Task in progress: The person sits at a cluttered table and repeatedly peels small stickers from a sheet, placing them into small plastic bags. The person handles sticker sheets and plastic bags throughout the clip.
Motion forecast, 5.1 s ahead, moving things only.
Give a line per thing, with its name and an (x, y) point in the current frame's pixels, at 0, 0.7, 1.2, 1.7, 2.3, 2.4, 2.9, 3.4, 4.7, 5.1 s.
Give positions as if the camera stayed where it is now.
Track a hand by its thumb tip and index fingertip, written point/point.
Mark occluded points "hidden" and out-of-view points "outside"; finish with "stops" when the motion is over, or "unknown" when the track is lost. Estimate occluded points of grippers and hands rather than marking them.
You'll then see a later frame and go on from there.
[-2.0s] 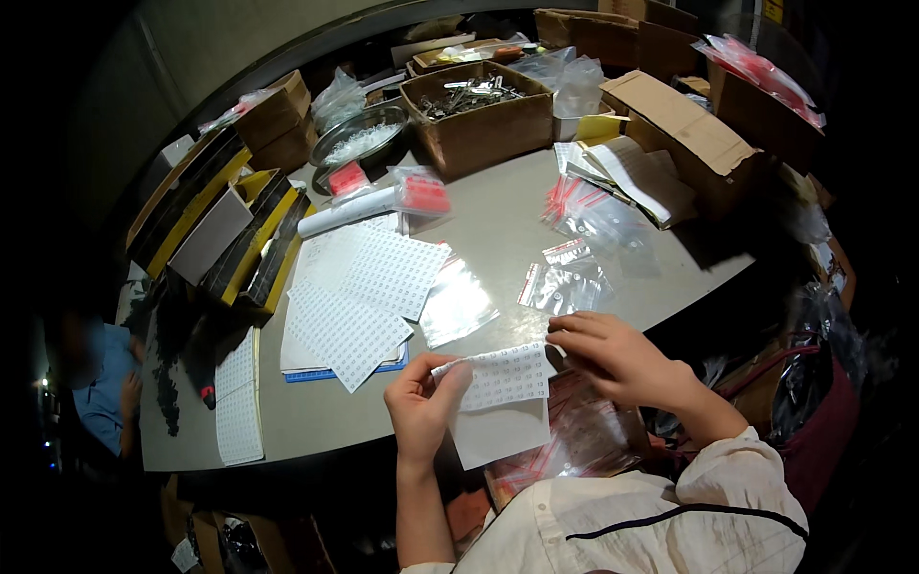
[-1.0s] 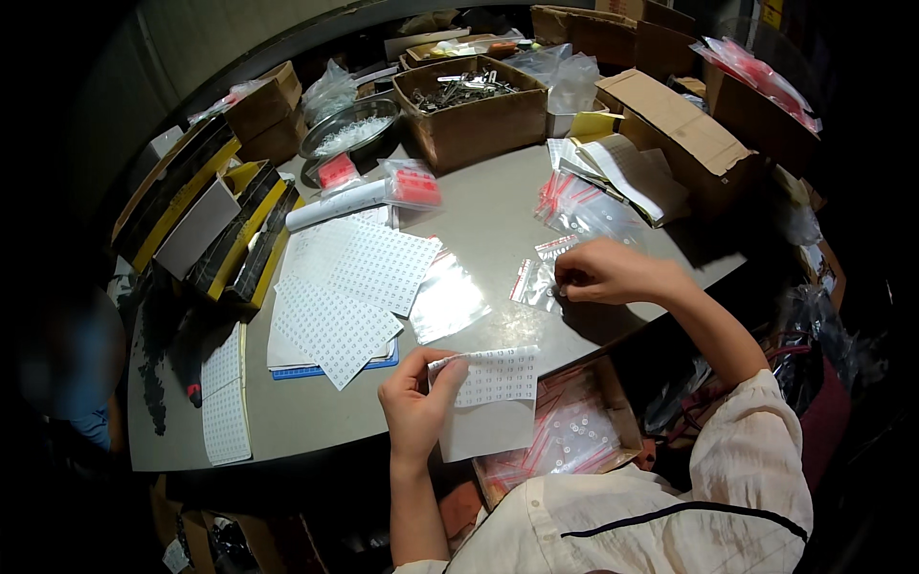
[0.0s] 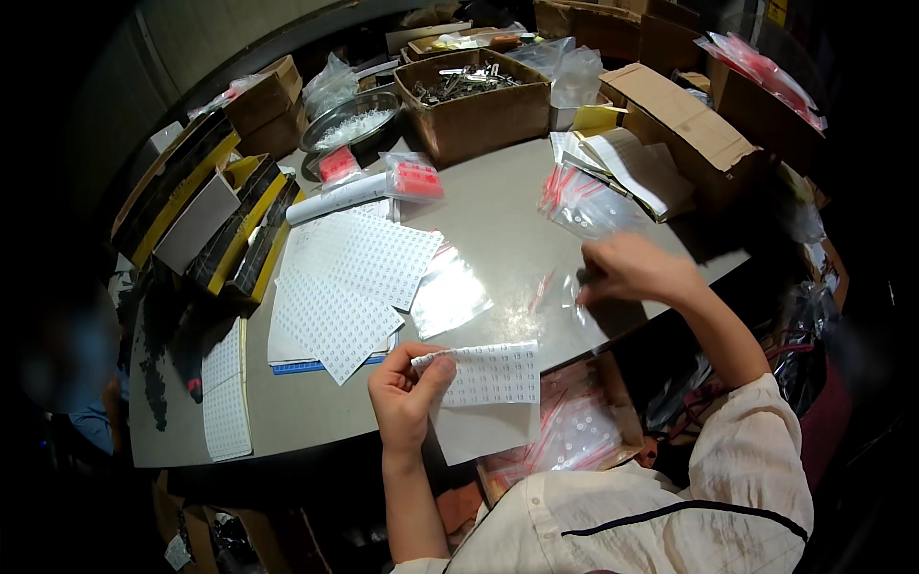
small clear zip bag: hidden (576, 274) (576, 274) (576, 274) (564, 273) (568, 272) (566, 359) (566, 359) hidden hidden
small clear zip bag: hidden hidden hidden hidden hidden hidden (584, 218) (564, 270) hidden hidden
left hand: (445, 359)/(442, 352) (459, 362)/(457, 356) (465, 365)/(463, 358) (465, 363)/(461, 360) (462, 364)/(460, 358) (463, 362)/(461, 356) (448, 359)/(442, 356) (441, 358)/(437, 354) (461, 366)/(460, 350) (455, 363)/(456, 351)
right hand: (587, 293)/(600, 267) (589, 349)/(577, 330) (533, 362)/(518, 344) (522, 358)/(518, 342) (586, 281)/(579, 268) (592, 280)/(590, 270) (588, 262)/(599, 244) (585, 281)/(587, 268) (505, 362)/(497, 338) (524, 380)/(511, 374)

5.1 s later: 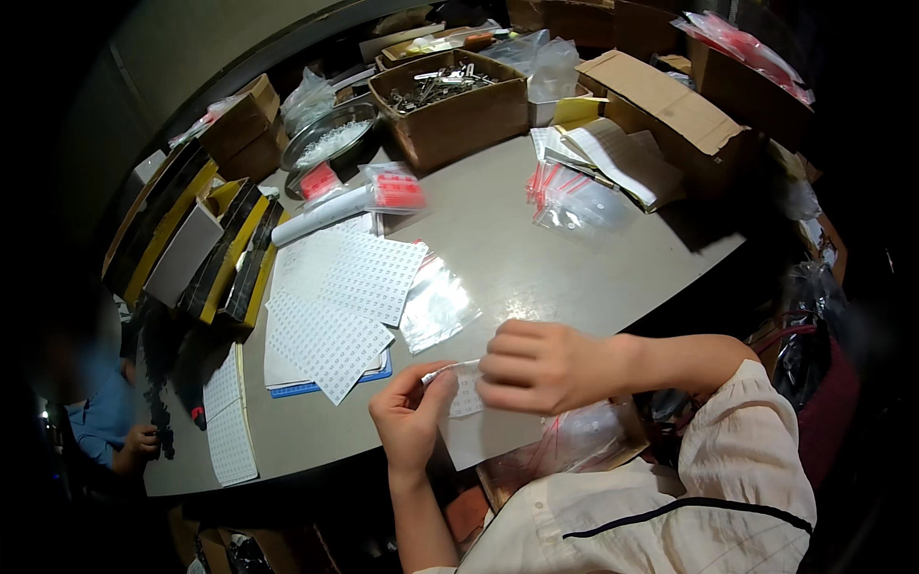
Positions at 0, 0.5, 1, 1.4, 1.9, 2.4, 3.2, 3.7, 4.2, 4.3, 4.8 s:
numbered sticker sheet: (485, 416) (489, 404) (486, 402) (478, 407) (477, 408) (487, 390) (492, 407) stops
small clear zip bag: (573, 215) (563, 245) (560, 245) (571, 364) hidden hidden hidden hidden hidden hidden hidden
small clear zip bag: hidden hidden hidden (581, 202) (559, 296) (560, 289) hidden hidden hidden hidden hidden
small clear zip bag: hidden hidden hidden hidden (575, 227) (575, 227) (575, 227) (570, 218) (566, 252) (566, 250) (563, 270)
left hand: (447, 376)/(447, 363) (445, 374)/(445, 364) (442, 372)/(441, 363) (410, 376)/(411, 368) (411, 376)/(412, 368) (425, 367)/(435, 347) (447, 369)/(447, 362) (445, 366)/(449, 366) (440, 367)/(443, 367) stops
right hand: (517, 389)/(502, 385) (572, 296)/(574, 285) (578, 262)/(592, 243) (585, 240)/(600, 229) (579, 339)/(584, 309) (581, 294)/(586, 270) (482, 367)/(480, 344) (589, 223)/(592, 213) (590, 262)/(592, 252) (586, 260)/(594, 248) (607, 274)/(587, 261)

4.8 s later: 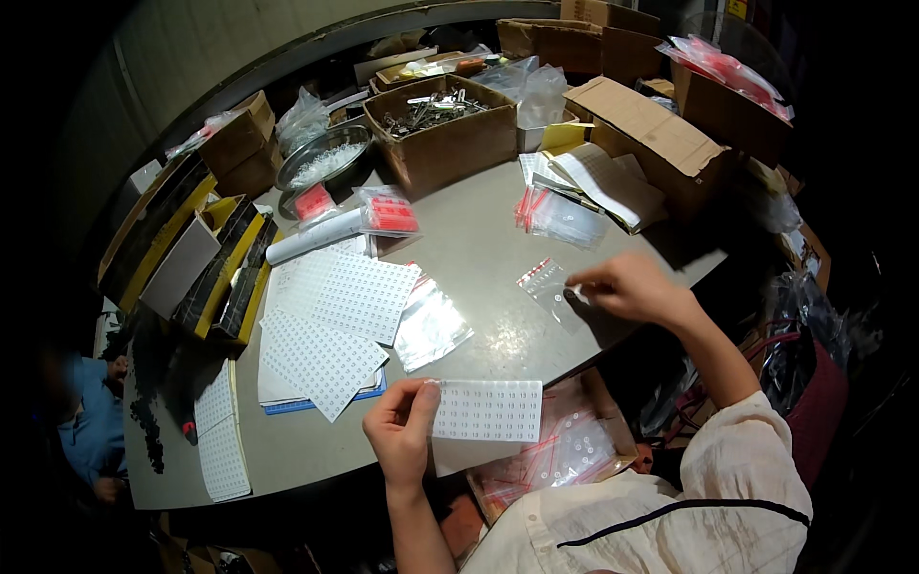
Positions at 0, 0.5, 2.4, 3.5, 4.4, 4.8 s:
small clear zip bag: (551, 290) (544, 355) hidden hidden hidden hidden
pile of red-striped zip bags: (560, 217) (563, 215) (553, 220) (534, 243) stops
small clear zip bag: hidden hidden hidden (522, 325) (522, 378) (530, 377)
right hand: (594, 293)/(574, 281) (592, 240)/(590, 229) (563, 283)/(566, 234) (486, 400)/(471, 391) (545, 344)/(555, 324) (536, 273)/(530, 263)

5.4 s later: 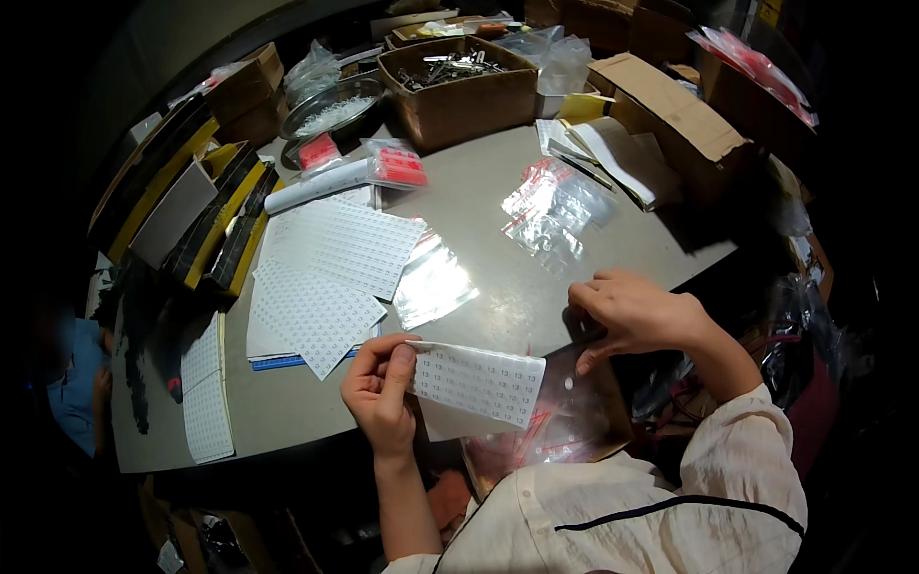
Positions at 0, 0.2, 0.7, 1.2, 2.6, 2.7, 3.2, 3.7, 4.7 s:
numbered sticker sheet: (474, 390) (475, 386) (475, 368) (490, 388) (475, 379) stops
small clear zip bag: hidden hidden hidden hidden (536, 231) (536, 229) (555, 325) hidden hidden
small clear zip bag: hidden hidden hidden hidden hidden hidden (543, 245) (542, 312) (550, 299)
left hand: (404, 350)/(409, 341) (401, 347)/(406, 339) (445, 357)/(424, 327) (446, 358)/(443, 343) (435, 343)/(433, 339) (435, 343)/(433, 339) (429, 346)/(426, 340) stops
right hand: (586, 368)/(591, 312) (562, 353)/(553, 306) (496, 343)/(482, 299) (514, 336)/(509, 326) (567, 242)/(565, 234) (565, 243)/(567, 232) (565, 292)/(578, 274) (572, 313)/(562, 298) (571, 286)/(555, 271)

